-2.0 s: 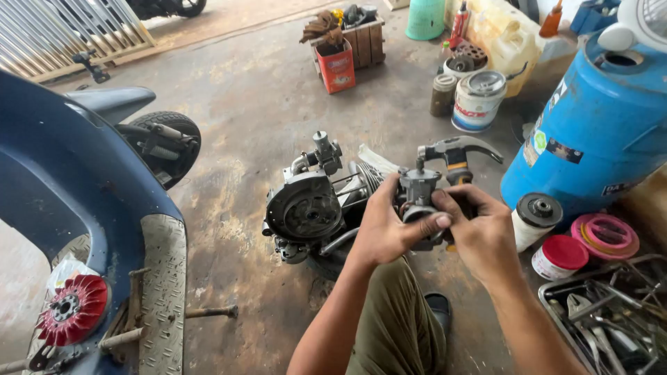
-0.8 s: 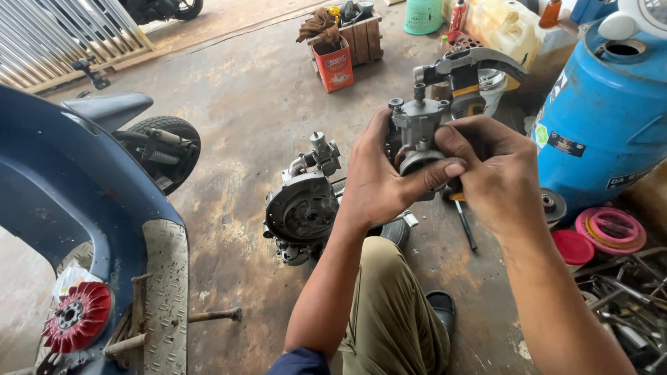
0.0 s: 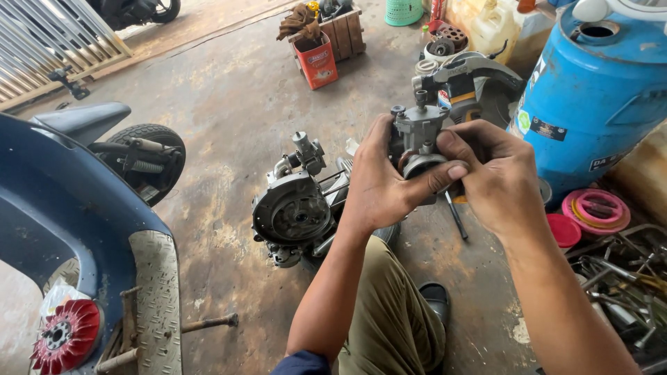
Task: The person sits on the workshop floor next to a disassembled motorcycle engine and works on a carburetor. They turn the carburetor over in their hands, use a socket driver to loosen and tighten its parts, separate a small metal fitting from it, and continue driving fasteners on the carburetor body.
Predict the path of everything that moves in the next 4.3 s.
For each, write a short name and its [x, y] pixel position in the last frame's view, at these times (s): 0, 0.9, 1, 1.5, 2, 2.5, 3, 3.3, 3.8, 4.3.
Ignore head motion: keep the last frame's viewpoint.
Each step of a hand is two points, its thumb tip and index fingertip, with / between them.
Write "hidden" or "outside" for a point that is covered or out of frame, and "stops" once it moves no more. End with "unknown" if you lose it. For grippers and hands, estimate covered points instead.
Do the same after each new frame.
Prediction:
grey metal carburetor: [422, 144] [420, 144] [421, 144] [431, 149] [481, 178] [495, 246] [472, 267] [481, 267] [490, 283] [533, 270]
claw hammer with yellow-black handle: [464, 104] [462, 109] [463, 109] [483, 112] [573, 163] [523, 286] [528, 305] [521, 309] [525, 315] [529, 334]
left hand: [461, 171]/[418, 138] [462, 175]/[422, 135] [463, 175]/[422, 135] [472, 182]/[430, 141] [522, 207]/[479, 158] [515, 245]/[495, 238] [484, 277]/[465, 267] [493, 278]/[474, 260] [503, 273]/[490, 265] [551, 277]/[535, 261]
right hand: [442, 140]/[441, 144] [444, 141]/[441, 147] [443, 143]/[440, 147] [451, 147]/[450, 150] [537, 180]/[538, 166] [504, 298]/[512, 294] [504, 332]/[512, 318] [500, 339]/[512, 329] [530, 315]/[531, 313] outside

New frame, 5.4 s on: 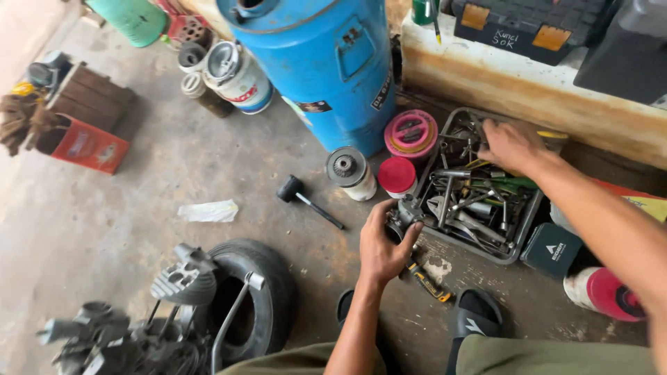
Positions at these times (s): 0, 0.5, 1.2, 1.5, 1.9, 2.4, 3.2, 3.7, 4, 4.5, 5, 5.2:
grey metal carburetor: [404, 217] [370, 314] [341, 299] [363, 308] [366, 309] [368, 306] [379, 308] [376, 309] [373, 311] [375, 308] [375, 309] [380, 312]
large brown-handled screwdriver: hidden [417, 236] [447, 244] [430, 264] [428, 268] [423, 266] [377, 329] [394, 284] [385, 277] [373, 243] [373, 223] [362, 222]
left hand: [421, 227]/[399, 201] [379, 332]/[361, 290] [351, 319]/[333, 281] [371, 327]/[358, 290] [375, 326]/[360, 289] [376, 323]/[362, 285] [389, 326]/[372, 288] [392, 331]/[372, 284] [389, 331]/[372, 285] stops
right hand: [478, 154]/[495, 135] [448, 266]/[410, 228] [467, 251]/[483, 205] [444, 260]/[463, 215] [438, 261]/[453, 217] [427, 261]/[439, 210] [399, 305]/[418, 302] [414, 286]/[418, 238] [403, 291]/[406, 232] [381, 277]/[372, 213] [369, 279]/[359, 239] [368, 274]/[360, 251]

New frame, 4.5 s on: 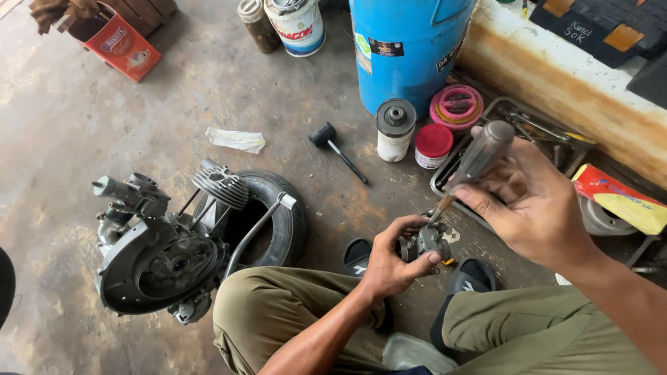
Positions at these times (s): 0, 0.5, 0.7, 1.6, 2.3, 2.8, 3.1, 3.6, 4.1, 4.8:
large brown-handled screwdriver: [469, 167] [461, 157] [447, 156] [453, 172] [459, 172] [471, 164] [472, 161] [479, 170] [473, 176] [484, 164]
right hand: [467, 200]/[478, 138] [442, 208]/[442, 170] [441, 204]/[436, 184] [437, 214]/[435, 198] [446, 216]/[438, 192] [444, 216]/[446, 181] [448, 214]/[437, 187] [446, 214]/[441, 193] [449, 221]/[452, 187] [457, 212]/[444, 191]

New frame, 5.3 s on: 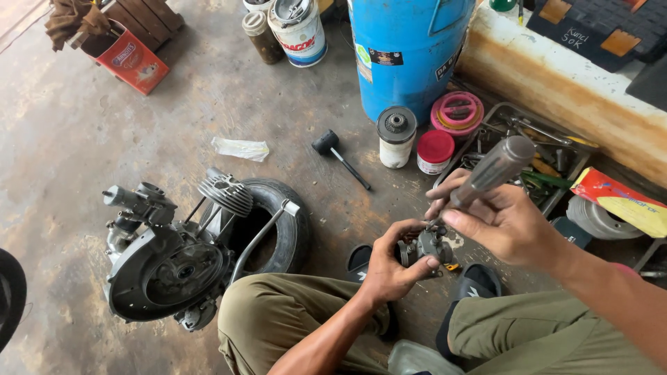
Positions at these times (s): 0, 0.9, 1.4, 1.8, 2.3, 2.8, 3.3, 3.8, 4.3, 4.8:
large brown-handled screwdriver: [485, 177] [447, 189] [434, 194] [431, 196] [430, 208] [431, 206] [431, 207] [428, 207] [425, 205] [426, 201]
left hand: [434, 263]/[425, 226] [442, 253]/[407, 211] [436, 251]/[414, 217] [440, 252]/[418, 217] [439, 251]/[418, 218] [439, 252]/[418, 219] [441, 254]/[421, 221] [439, 253]/[419, 219] stops
right hand: [453, 222]/[434, 200] [430, 221]/[434, 218] [428, 224]/[432, 225] [432, 227]/[438, 227] [434, 227]/[441, 235] [436, 226]/[446, 234] [438, 227]/[442, 231] [437, 225]/[440, 231] [432, 225]/[436, 226] [427, 225]/[437, 224]

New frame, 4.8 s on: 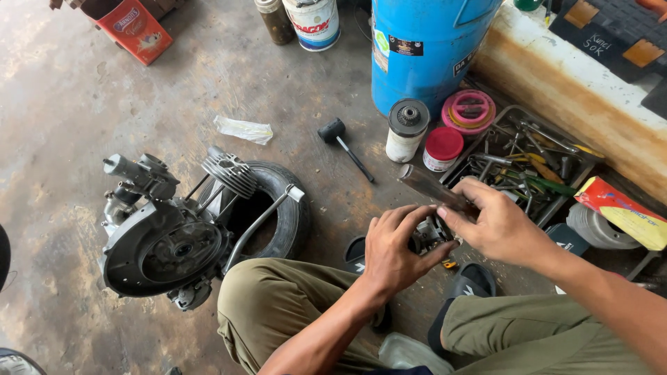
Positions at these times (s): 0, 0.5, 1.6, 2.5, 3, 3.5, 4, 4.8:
grey metal carburetor: [429, 234] [428, 235] [421, 233] [393, 201] [364, 210] [310, 216] [295, 232] [307, 249]
large brown-handled screwdriver: [441, 193] [441, 193] [478, 170] [473, 163] [442, 149] [367, 163] [357, 206] [383, 197]
small metal carburetor cap: hidden hidden [460, 202] [461, 195] [438, 187] [371, 181] [371, 197] [370, 213]
left hand: [450, 243]/[434, 206] [451, 240]/[436, 205] [447, 253]/[422, 211] [413, 212]/[390, 180] [374, 192]/[343, 183] [279, 196]/[275, 199] [278, 218]/[269, 220] [290, 238]/[282, 231]
right hand: [440, 216]/[449, 216] [440, 221]/[449, 212] [471, 223]/[463, 190] [477, 204]/[458, 182] [451, 199]/[436, 170] [369, 195]/[371, 175] [362, 221]/[364, 207] [393, 212]/[395, 195]

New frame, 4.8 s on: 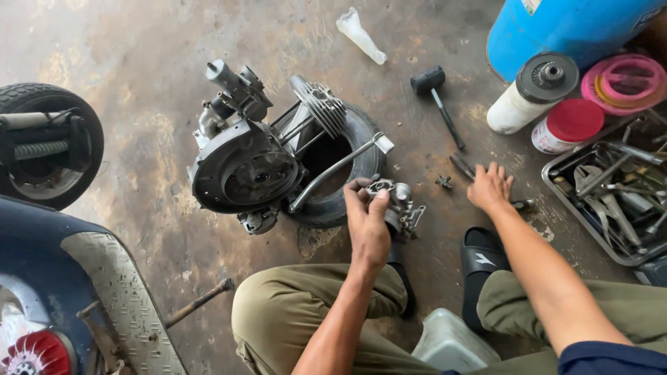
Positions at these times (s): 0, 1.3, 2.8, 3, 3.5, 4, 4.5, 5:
grey metal carburetor: [396, 206] [465, 220] [479, 205] [488, 196] [494, 196] [499, 195] [499, 195] [491, 197]
left hand: [382, 191]/[370, 182] [426, 213]/[426, 194] [417, 193]/[426, 188] [431, 187]/[443, 198] [437, 196]/[453, 191] [439, 197]/[444, 195] [443, 199]/[455, 194] [467, 211]/[455, 197]
right hand: [472, 187]/[478, 168] [473, 251]/[448, 183] [516, 235]/[464, 183] [522, 223]/[481, 168] [527, 218]/[489, 170] [536, 212]/[492, 168] [530, 214]/[491, 167] [508, 220]/[487, 176]

